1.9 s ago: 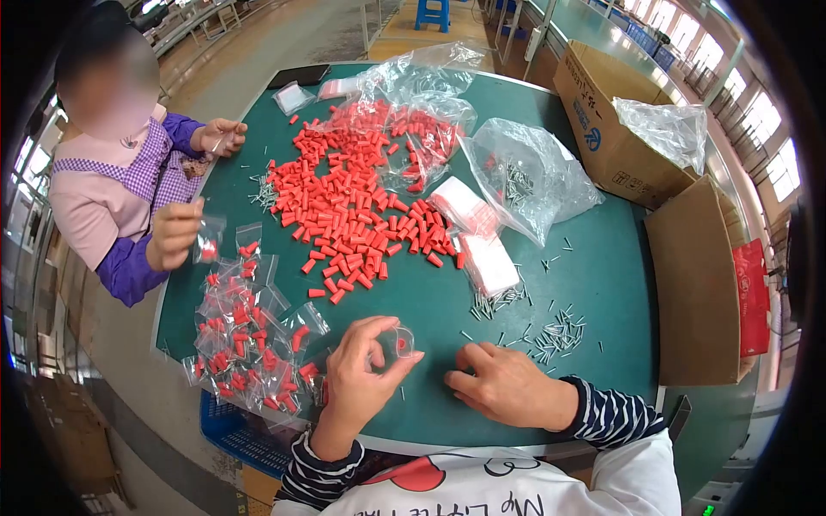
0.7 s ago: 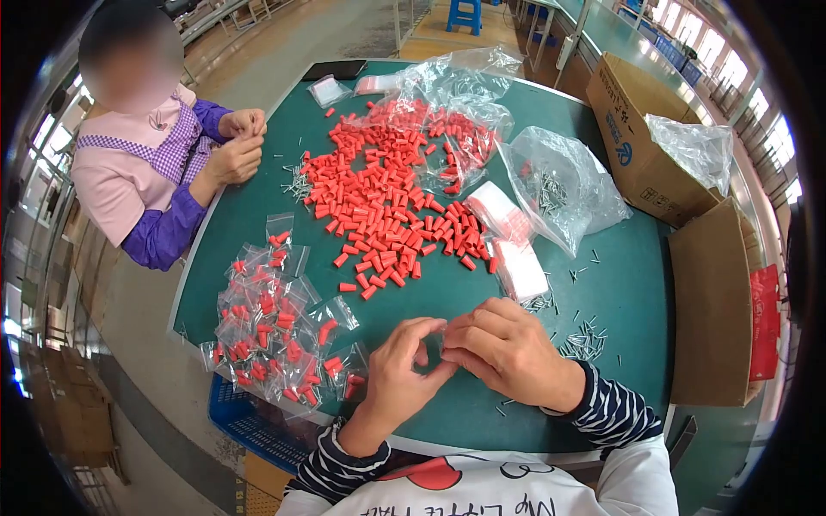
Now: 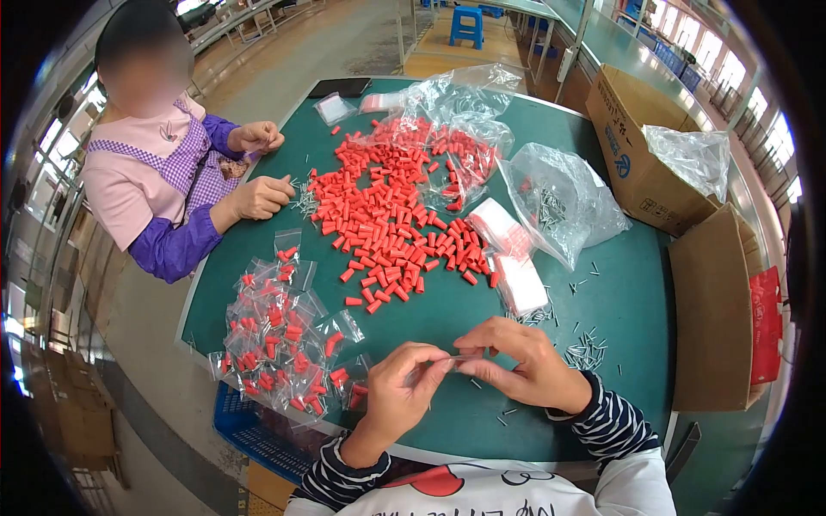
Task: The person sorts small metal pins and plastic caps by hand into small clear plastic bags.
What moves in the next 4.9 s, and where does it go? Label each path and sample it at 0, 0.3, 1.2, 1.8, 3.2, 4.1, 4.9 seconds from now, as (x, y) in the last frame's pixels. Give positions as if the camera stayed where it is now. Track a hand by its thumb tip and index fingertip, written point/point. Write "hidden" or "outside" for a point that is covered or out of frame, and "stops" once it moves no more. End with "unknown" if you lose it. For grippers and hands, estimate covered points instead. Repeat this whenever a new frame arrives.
small clear zip bag: (454, 361) (462, 368) (461, 387) (450, 391) hidden hidden hidden
small clear zip bag: hidden hidden hidden hidden (462, 369) (480, 367) (462, 364)
left hand: (448, 363)/(442, 356) (449, 370)/(445, 362) (454, 391)/(451, 384) (443, 396)/(437, 389) (443, 343)/(464, 318) (474, 347)/(472, 326) (472, 363)/(449, 358)
right hand: (469, 368)/(465, 348) (478, 368)/(479, 360) (475, 395)/(470, 386) (463, 395)/(465, 382) (474, 373)/(474, 347) (485, 348)/(478, 353) (501, 344)/(501, 325)

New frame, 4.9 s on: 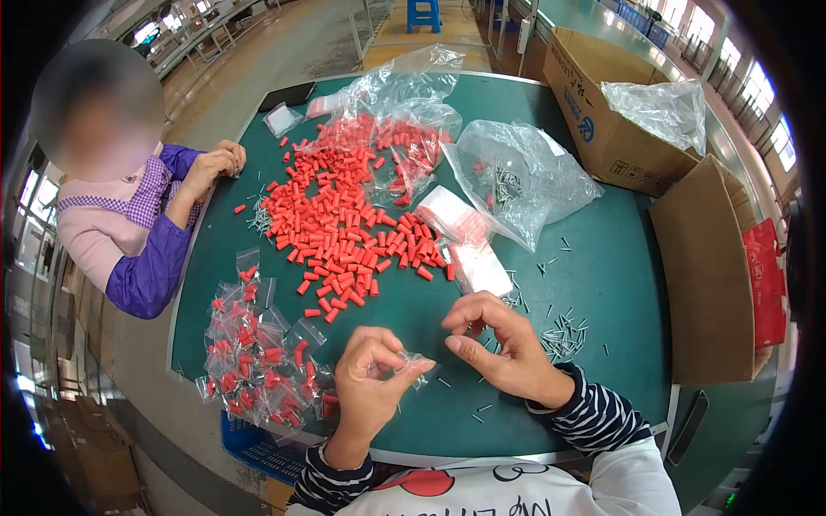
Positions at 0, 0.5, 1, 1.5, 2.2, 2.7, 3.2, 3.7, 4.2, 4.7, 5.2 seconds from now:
small clear zip bag: (416, 368) (425, 370) (432, 346) (435, 370) (439, 388) (436, 389) (424, 374) (416, 373) (403, 367) (403, 360) (406, 359)
small metal pins: hidden hidden hidden hidden hidden (465, 327) (459, 340) (413, 368) hidden hidden hidden
left hand: (429, 365)/(400, 364) (438, 371)/(412, 373) (413, 365)/(410, 360) (444, 386)/(438, 348) (449, 403)/(444, 369) (446, 404)/(440, 371) (437, 390)/(424, 354) (431, 387)/(414, 350) (418, 378)/(396, 344) (418, 371)/(394, 337) (418, 370)/(395, 337)
right hand: (451, 345)/(448, 325) (442, 374)/(435, 358) (443, 364)/(448, 358) (450, 376)/(454, 369) (481, 370)/(481, 360) (470, 335)/(480, 327) (466, 344)/(469, 334) (432, 377)/(428, 364) (452, 278)/(444, 270) (437, 274)/(427, 264) (409, 359)/(400, 352)

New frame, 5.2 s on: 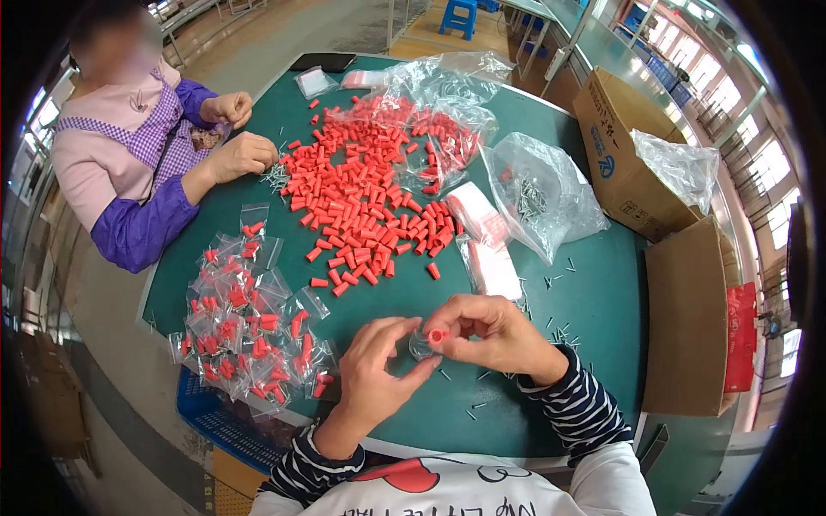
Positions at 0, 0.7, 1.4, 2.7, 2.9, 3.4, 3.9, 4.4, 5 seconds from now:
small clear zip bag: (421, 346) (422, 346) (429, 348) (407, 355) (377, 321) hidden hidden hidden hidden
small clear zip bag: hidden hidden hidden hidden (344, 371) (400, 370) (430, 324) (448, 341) (450, 326)
red plastic cap: (436, 335) (419, 349) hidden hidden hidden hidden hidden hidden hidden
left hand: (429, 359)/(416, 321) (432, 360)/(417, 323) (422, 361)/(414, 353) (373, 365)/(367, 361) (344, 363)/(348, 337) (406, 372)/(398, 310) (407, 337)/(404, 320) (425, 339)/(422, 351) (448, 344)/(437, 315)
right hand: (436, 345)/(427, 336) (438, 349)/(431, 321) (441, 351)/(439, 347) (431, 351)/(433, 341) (402, 323)/(396, 310) (408, 374)/(403, 360) (457, 346)/(450, 340) (467, 340)/(459, 338) (472, 335)/(465, 332)

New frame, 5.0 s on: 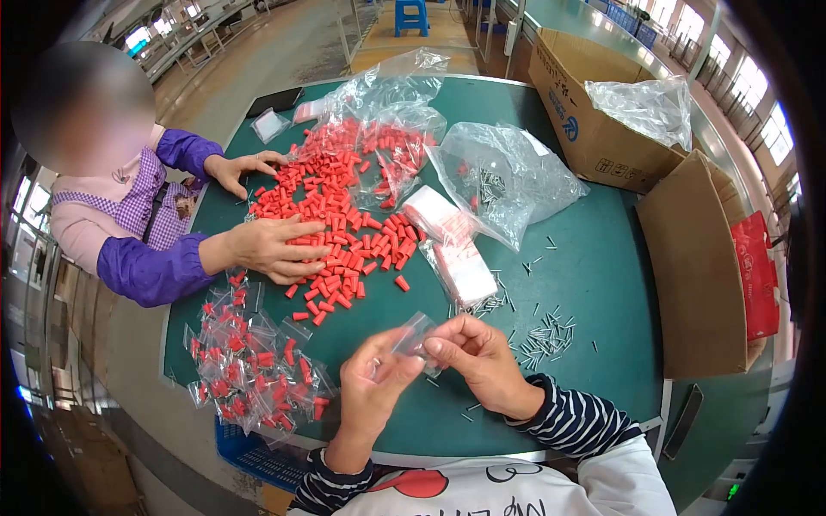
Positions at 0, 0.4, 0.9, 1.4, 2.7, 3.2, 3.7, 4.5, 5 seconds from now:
small clear zip bag: (413, 338) (418, 365) (396, 359) (415, 361) (444, 387) (438, 384) (436, 378) (419, 378) (401, 368)
small metal pins: hidden hidden hidden hidden hidden (528, 334) (490, 347) hidden hidden
left hand: (413, 355)/(401, 328) (403, 357)/(400, 346) (420, 368)/(385, 374) (426, 373)/(404, 372) (450, 403)/(444, 366) (445, 398)/(439, 361) (440, 394)/(431, 356) (423, 392)/(412, 355) (407, 382)/(390, 347)
right hand: (434, 344)/(429, 341) (423, 361)/(419, 351) (431, 362)/(425, 341) (430, 371)/(431, 364) (546, 345)/(543, 335) (537, 339)/(539, 332) (495, 358)/(496, 349) (435, 344)/(421, 330) (396, 291)/(392, 278)

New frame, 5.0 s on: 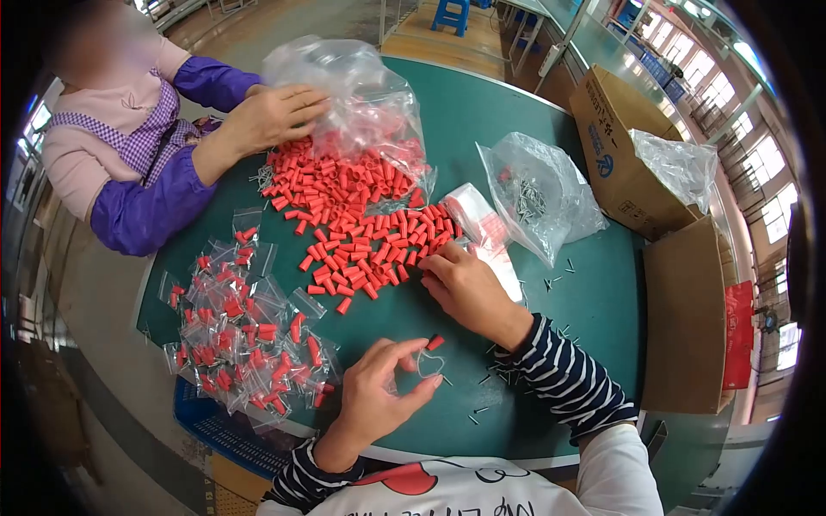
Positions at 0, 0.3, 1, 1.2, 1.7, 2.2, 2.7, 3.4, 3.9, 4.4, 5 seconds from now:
small clear zip bag: (430, 364) (428, 361) (430, 356) (427, 364) (438, 356) (432, 362) (405, 368) (383, 321) hidden hidden hidden
small clear zip bag: hidden hidden hidden hidden hidden hidden hidden (370, 390) (419, 391) (462, 341) (466, 371)
left hand: (431, 379)/(424, 341) (431, 375)/(422, 339) (434, 370)/(424, 338) (442, 375)/(415, 361) (424, 363)/(421, 357) (424, 366)/(422, 364) (403, 380)/(390, 375) (361, 361)/(379, 338) (411, 361)/(433, 334) (420, 348)/(425, 332) (453, 355)/(453, 343)
right hand: (430, 283)/(429, 269) (438, 283)/(434, 271) (462, 366)/(446, 345) (455, 375)/(443, 353) (453, 357)/(451, 354) (443, 370)/(443, 362) (421, 371)/(419, 364) (405, 325)/(399, 315) (432, 379)/(428, 363) (484, 342)/(480, 343) (483, 367)/(484, 358)

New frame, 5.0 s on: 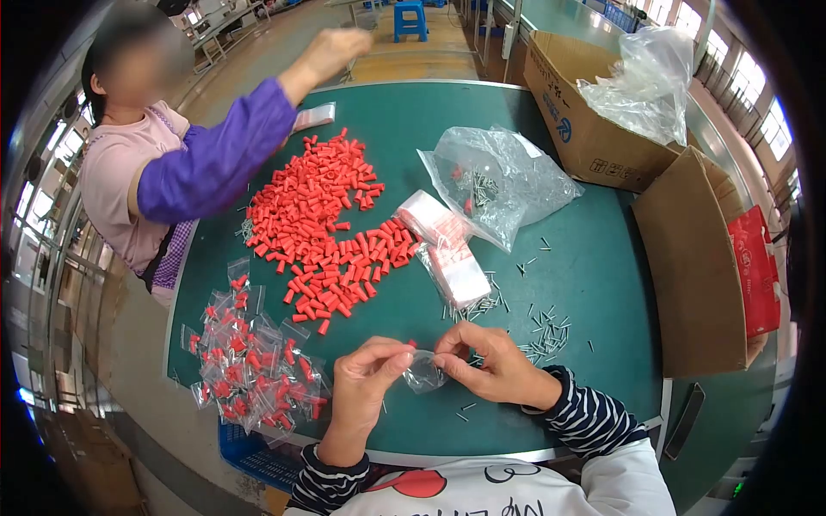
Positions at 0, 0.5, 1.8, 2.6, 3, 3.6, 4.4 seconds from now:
small clear zip bag: (423, 370) (415, 363) (427, 381) (425, 387) (419, 382) (392, 380) (370, 368)
left hand: (408, 356)/(408, 345) (424, 369)/(396, 369) (435, 401)/(431, 363) (429, 401)/(425, 369) (425, 394)/(410, 352) (404, 391)/(369, 343) (387, 381)/(338, 334)
right hand: (439, 364)/(441, 356) (441, 355)/(440, 340) (459, 396)/(436, 386) (537, 325)/(539, 318) (489, 353)/(493, 345) (414, 348)/(403, 338) (376, 300)/(367, 287)

